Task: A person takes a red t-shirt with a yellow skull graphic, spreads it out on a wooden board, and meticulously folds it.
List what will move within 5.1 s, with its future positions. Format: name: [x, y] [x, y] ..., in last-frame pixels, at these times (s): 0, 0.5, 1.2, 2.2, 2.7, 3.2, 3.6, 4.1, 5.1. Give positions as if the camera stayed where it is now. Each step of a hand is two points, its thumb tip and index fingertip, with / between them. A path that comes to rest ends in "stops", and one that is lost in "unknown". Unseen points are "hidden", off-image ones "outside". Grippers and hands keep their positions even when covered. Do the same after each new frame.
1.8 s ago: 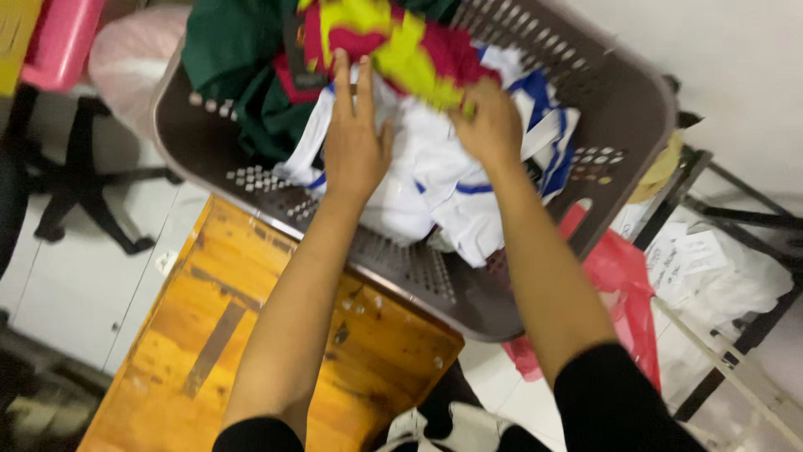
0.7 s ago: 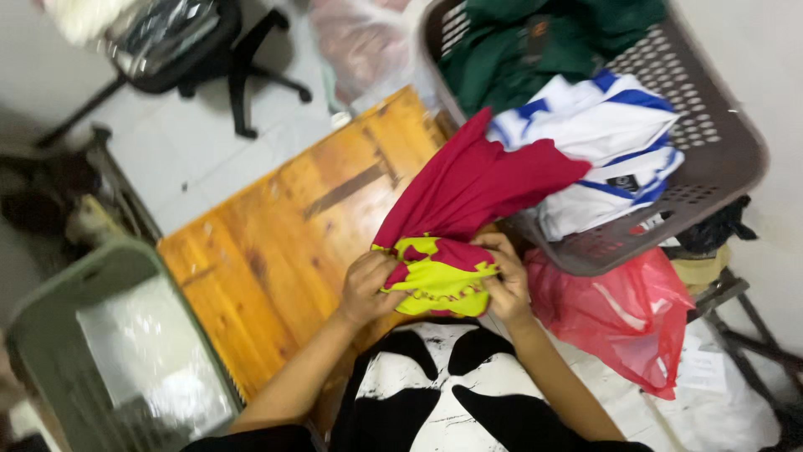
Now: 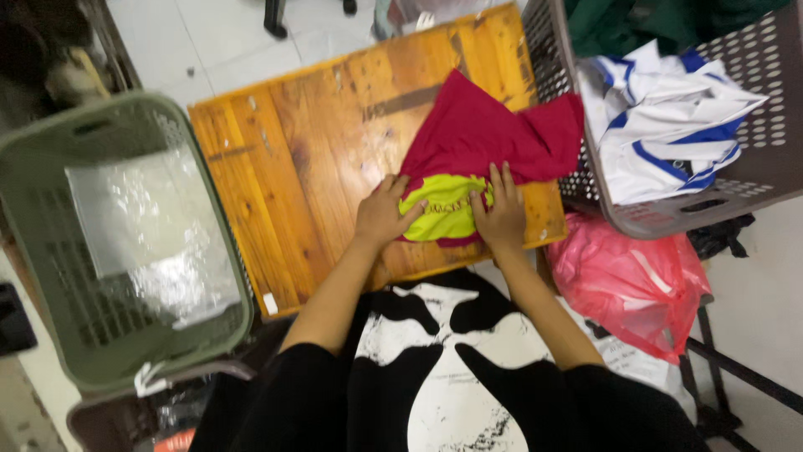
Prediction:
red t-shirt with yellow skull graphic: [474, 161] [382, 185] [318, 214] [367, 203] [375, 189] [379, 193] [396, 179] [339, 246] [307, 121]
left hand: [425, 205]/[409, 179] [337, 237]/[326, 226] [261, 266]/[251, 280] [328, 289]/[292, 249] [300, 268]/[286, 245] [330, 279]/[323, 254] [438, 277]/[446, 265] [368, 229]/[364, 211] [166, 131]/[140, 131]
right hand: [473, 193]/[492, 165] [402, 211]/[397, 179] [445, 174]/[441, 162] [462, 199]/[483, 187] [535, 160]/[561, 152] [522, 183]/[549, 170] [414, 181]/[423, 135] [387, 258]/[367, 253] [511, 52]/[507, 17]

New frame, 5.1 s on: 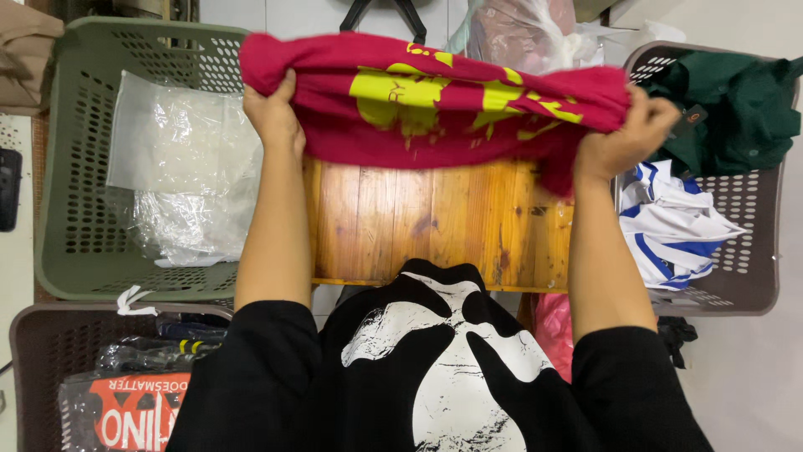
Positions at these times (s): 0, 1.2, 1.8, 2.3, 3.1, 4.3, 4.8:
red t-shirt with yellow skull graphic: [433, 107] [438, 145] [429, 164] [425, 181] [417, 170] [415, 174] [419, 179]
left hand: [296, 71]/[272, 62] [319, 197]/[308, 174] [296, 220]/[277, 200] [280, 326]/[272, 329] [326, 179]/[289, 148] [331, 318]/[314, 313] [280, 280]/[285, 282]
right hand: [618, 112]/[632, 85] [537, 239]/[534, 222] [546, 268]/[550, 224] [529, 297]/[534, 294] [487, 190]/[503, 157] [551, 288]/[548, 293] [561, 278]/[553, 292]

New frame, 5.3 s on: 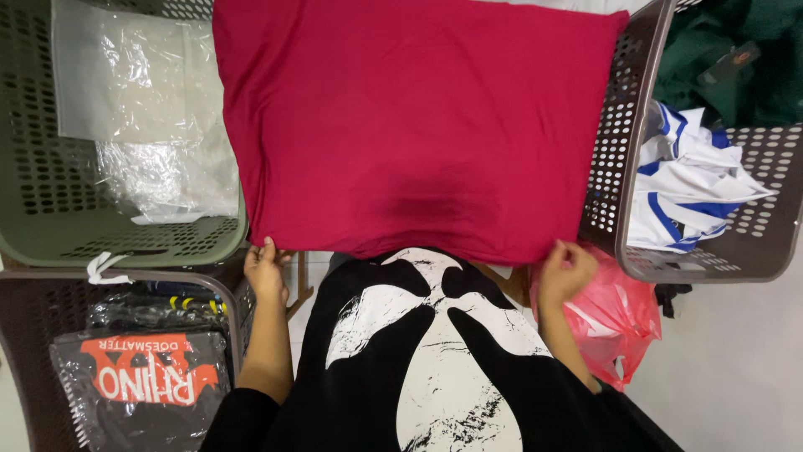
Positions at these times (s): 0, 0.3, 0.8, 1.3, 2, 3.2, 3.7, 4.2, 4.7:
red t-shirt with yellow skull graphic: [414, 132] [413, 131] [416, 128] [416, 136] [431, 154] [429, 163] [423, 157] [418, 130] [425, 102]
left hand: [268, 238]/[264, 242] [259, 235]/[254, 242] [261, 234]/[254, 243] [264, 243]/[289, 235] [276, 259]/[282, 256] [267, 292]/[267, 316] [232, 267]/[247, 255] [243, 217]/[243, 216] [236, 149]/[232, 138]
right hand: [559, 241]/[563, 246] [456, 183]/[455, 175] [517, 198]/[513, 198] [552, 269]/[530, 262] [596, 280]/[578, 278] [619, 292]/[634, 290] [648, 277]/[657, 266] [636, 231]/[651, 210] [646, 127]/[649, 132]

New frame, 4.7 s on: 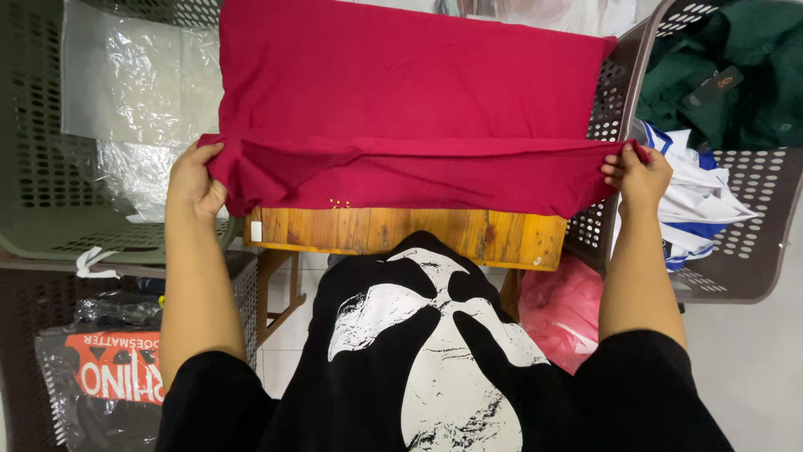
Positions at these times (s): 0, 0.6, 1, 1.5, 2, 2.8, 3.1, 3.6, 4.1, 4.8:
red t-shirt with yellow skull graphic: [414, 113] [416, 116] [410, 108] [405, 112] [405, 112] [405, 112] [405, 112] [420, 119] [410, 114] [398, 132]
brown laundry basket of unfolded clothes: [700, 151] [700, 151] [700, 151] [694, 167] [696, 166] [696, 165] [678, 162] stops
left hand: [223, 148]/[220, 137] [205, 89]/[203, 58] [277, 184]/[261, 161] [264, 208]/[228, 196] [264, 208]/[231, 192] [266, 209]/[232, 193] [272, 220]/[251, 210] [242, 176]/[242, 181] [209, 188]/[183, 185] [184, 202]/[165, 195]
right hand: [625, 144]/[629, 149] [571, 163]/[590, 143] [577, 229]/[586, 219] [601, 228]/[604, 217] [605, 239]/[621, 232] [608, 229]/[622, 226] [566, 207]/[587, 204] [581, 193]/[597, 190] [574, 210]/[594, 211] [583, 228]/[585, 229]

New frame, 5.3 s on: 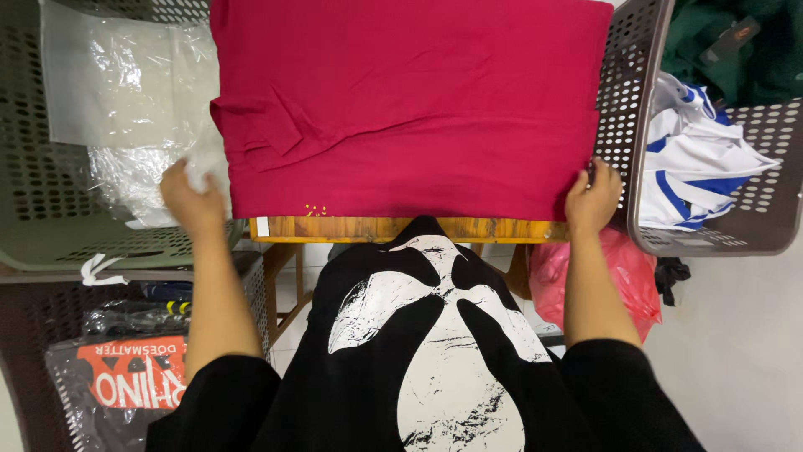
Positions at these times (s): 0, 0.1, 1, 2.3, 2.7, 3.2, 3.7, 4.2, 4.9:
left hand: [209, 177]/[184, 160] [268, 153]/[253, 131] [312, 114]/[305, 88] [312, 203]/[284, 173] [297, 198]/[265, 173] [293, 200]/[258, 174] [291, 200]/[254, 173] [290, 201]/[253, 173] [320, 174]/[306, 174]
right hand: [584, 173]/[596, 159] [571, 150]/[576, 128] [564, 118]/[577, 91] [522, 199]/[541, 175] [493, 187]/[503, 166] [354, 144]/[364, 136] [354, 73]/[363, 61] [347, 96]/[339, 82] [371, 212]/[343, 179]

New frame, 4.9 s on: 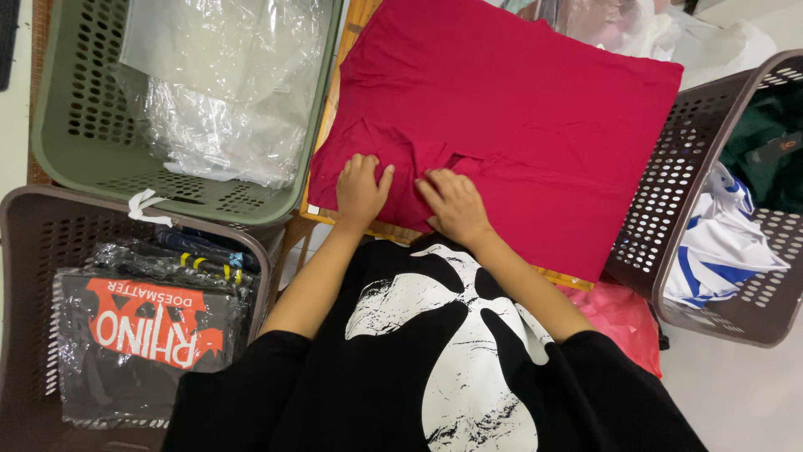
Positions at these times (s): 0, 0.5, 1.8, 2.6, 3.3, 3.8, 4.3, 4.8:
red t-shirt with yellow skull graphic: [502, 136] [501, 130] [498, 126] [496, 121] [491, 109] [492, 104] [499, 112] [497, 125]
left hand: [394, 169]/[377, 165] [374, 138]/[371, 144] [386, 212]/[365, 164] [381, 190]/[371, 147] [379, 186]/[369, 143] [379, 183]/[368, 141] [380, 184]/[370, 143] [377, 164]/[363, 147]
right hand: [430, 218]/[419, 181] [452, 204]/[448, 194] [516, 106]/[513, 86] [473, 110]/[486, 92] [446, 78]/[470, 60] [447, 46]/[465, 22] [476, 98]/[494, 86] [427, 190]/[420, 176]

